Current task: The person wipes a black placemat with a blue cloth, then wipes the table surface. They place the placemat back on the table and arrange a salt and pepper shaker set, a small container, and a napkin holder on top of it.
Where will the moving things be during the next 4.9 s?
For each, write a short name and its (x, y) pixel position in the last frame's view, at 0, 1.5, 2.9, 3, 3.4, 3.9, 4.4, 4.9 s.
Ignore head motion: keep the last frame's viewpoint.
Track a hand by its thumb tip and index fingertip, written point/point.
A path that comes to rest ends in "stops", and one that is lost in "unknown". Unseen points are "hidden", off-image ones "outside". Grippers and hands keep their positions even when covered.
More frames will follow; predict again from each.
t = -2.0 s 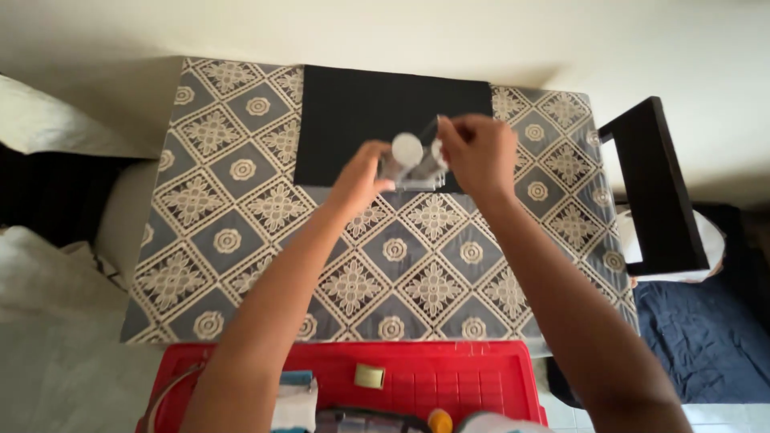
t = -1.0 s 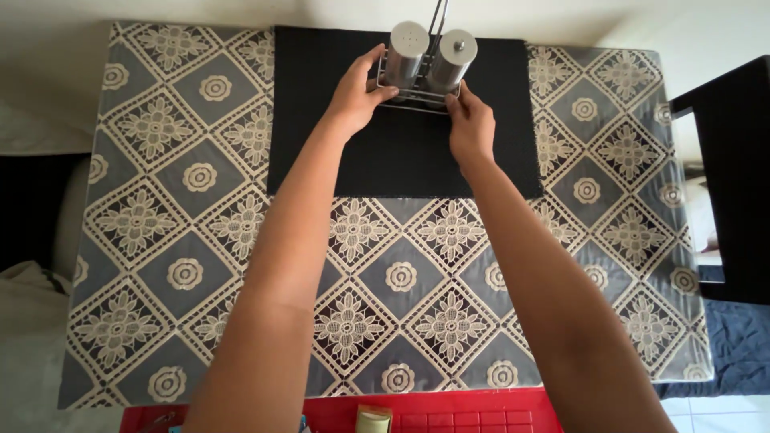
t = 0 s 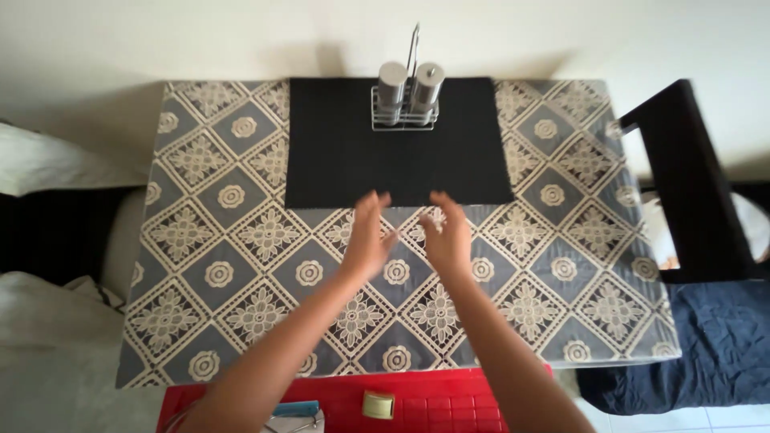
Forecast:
small green and orange container: (378, 405) (375, 415) (414, 158) (414, 155) (409, 143) stops
left hand: (401, 230)/(389, 198) outside (416, 183)/(399, 146) (409, 173)/(400, 141) (399, 156)/(392, 134) (381, 259)/(384, 231) outside outside/(256, 419)
right hand: (420, 215)/(433, 195) outside/(380, 414) (406, 178)/(430, 149) (414, 169)/(422, 149) (412, 161)/(423, 145) (388, 250)/(402, 231) outside/(331, 432) outside/(310, 414)

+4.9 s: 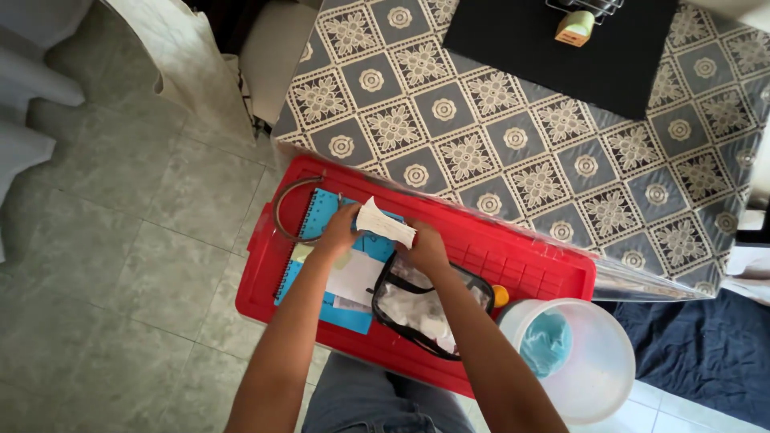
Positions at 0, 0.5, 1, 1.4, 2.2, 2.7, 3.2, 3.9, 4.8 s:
wire napkin holder with white napkins: (385, 225) (403, 206) outside outside outside stops
chair draped with white cloth: (199, 48) (199, 48) (199, 48) (199, 48) (199, 48) (199, 48) (199, 48) (199, 48) outside
left hand: (363, 233)/(364, 207) (376, 209)/(379, 188) (492, 20)/(484, 3) outside outside (468, 130)/(470, 109) (392, 226)/(401, 203) (126, 226)/(160, 210) outside
right hand: (395, 246)/(404, 221) (416, 221)/(424, 204) (512, 81)/(539, 54) (512, 61)/(521, 57) (513, 67)/(522, 55) (487, 99)/(497, 86) (390, 211)/(391, 194) (134, 212)/(156, 192) outside

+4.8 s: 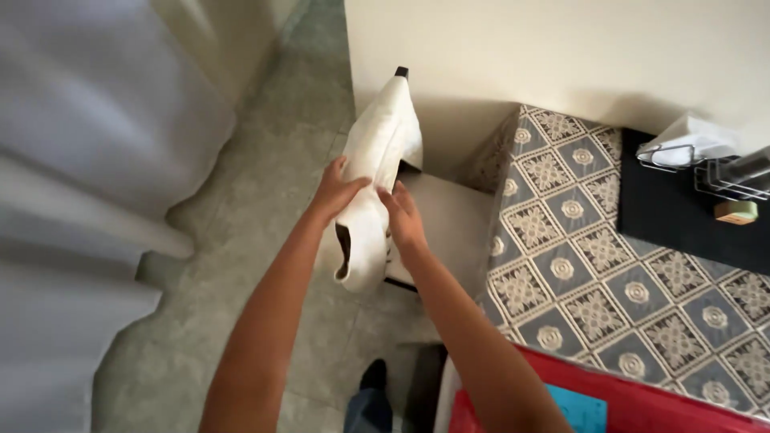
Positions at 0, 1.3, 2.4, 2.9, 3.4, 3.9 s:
chair draped with white cloth: (379, 180) (445, 188) (467, 194) stops
left hand: (374, 186)/(348, 161) (480, 208)/(458, 174) (636, 399)/(632, 373) (708, 410)/(696, 384) outside/(769, 362) outside/(754, 353)
right hand: (376, 190)/(397, 187) (460, 165)/(486, 148) (706, 402)/(711, 380) outside outside outside

